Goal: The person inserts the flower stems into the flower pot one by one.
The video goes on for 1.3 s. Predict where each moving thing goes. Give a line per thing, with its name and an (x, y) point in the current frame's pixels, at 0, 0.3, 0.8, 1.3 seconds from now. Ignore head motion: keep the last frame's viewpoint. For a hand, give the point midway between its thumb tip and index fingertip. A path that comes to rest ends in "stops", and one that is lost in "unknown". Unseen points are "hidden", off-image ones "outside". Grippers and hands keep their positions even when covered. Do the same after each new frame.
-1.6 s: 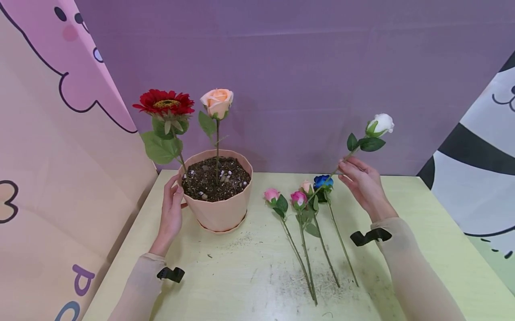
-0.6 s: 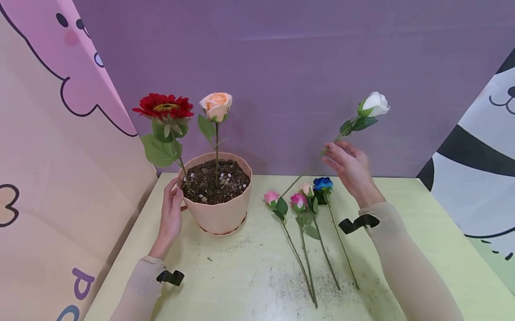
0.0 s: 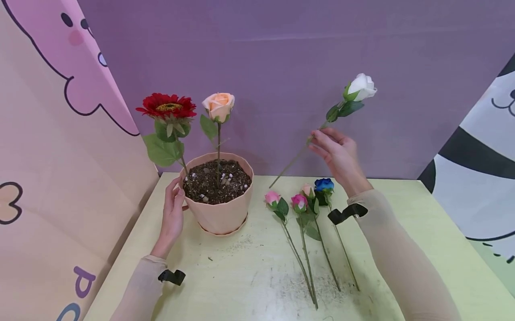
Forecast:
white rose: (336, 113) (331, 106) (304, 99) (270, 109)
right hand: (324, 134) (316, 128) (293, 123) (267, 132)

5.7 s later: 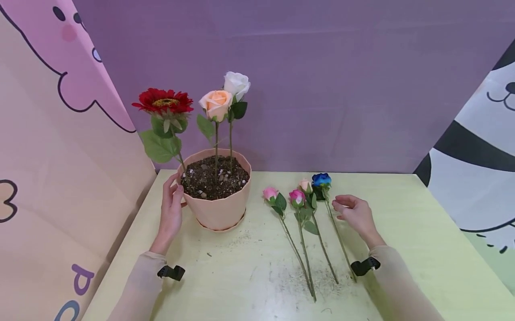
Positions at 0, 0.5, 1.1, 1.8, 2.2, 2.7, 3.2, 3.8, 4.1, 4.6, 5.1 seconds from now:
blue rose: (327, 203) (327, 203) (325, 202) (325, 197) (330, 190) (340, 176) (346, 167) (348, 156) (351, 146) (347, 127) (336, 111)
right hand: (340, 197) (337, 200) (335, 201) (333, 199) (337, 192) (345, 182) (349, 175) (349, 166) (348, 158) (339, 140) (328, 125)

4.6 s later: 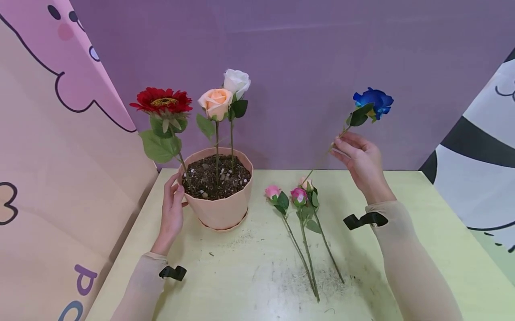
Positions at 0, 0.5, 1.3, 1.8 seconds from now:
blue rose: (352, 125) (340, 108) (311, 87) (274, 94)
right hand: (343, 138) (331, 123) (301, 106) (270, 117)

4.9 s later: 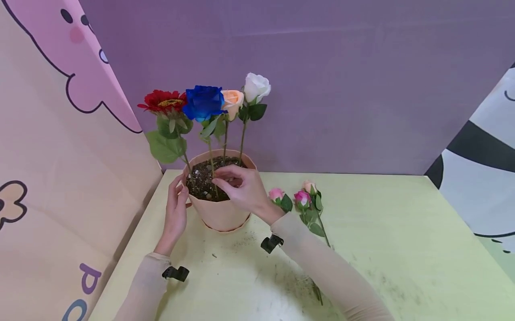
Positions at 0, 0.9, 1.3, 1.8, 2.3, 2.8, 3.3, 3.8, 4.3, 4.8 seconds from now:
peach rose: (318, 211) (318, 211) (318, 211) (318, 211) (318, 211) (318, 211) (318, 211) (320, 216) (321, 213) (327, 198)
right hand: (226, 178) (263, 171) (288, 171) (310, 177) (324, 190) (331, 203) (328, 214) (327, 216) (327, 215) (333, 200)

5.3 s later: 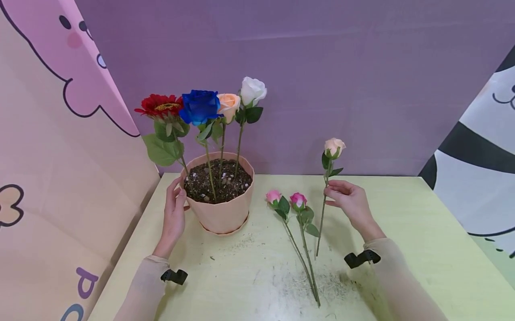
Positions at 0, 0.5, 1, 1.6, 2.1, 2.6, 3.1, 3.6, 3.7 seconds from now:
peach rose: (327, 177) (332, 159) (332, 143) (327, 125) (320, 109) (308, 100) (288, 93) (255, 108) (248, 112)
right hand: (333, 186) (333, 171) (330, 158) (323, 144) (315, 134) (302, 128) (284, 123) (259, 133) (255, 138)

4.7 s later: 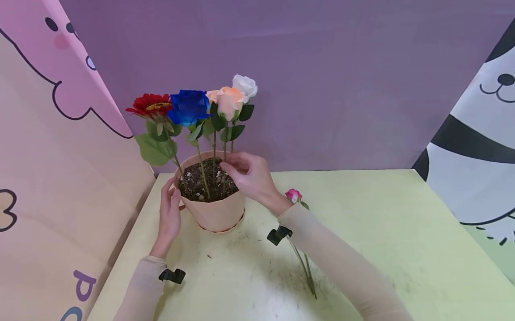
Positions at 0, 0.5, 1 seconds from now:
peach rose: (227, 130) (249, 135) (244, 132)

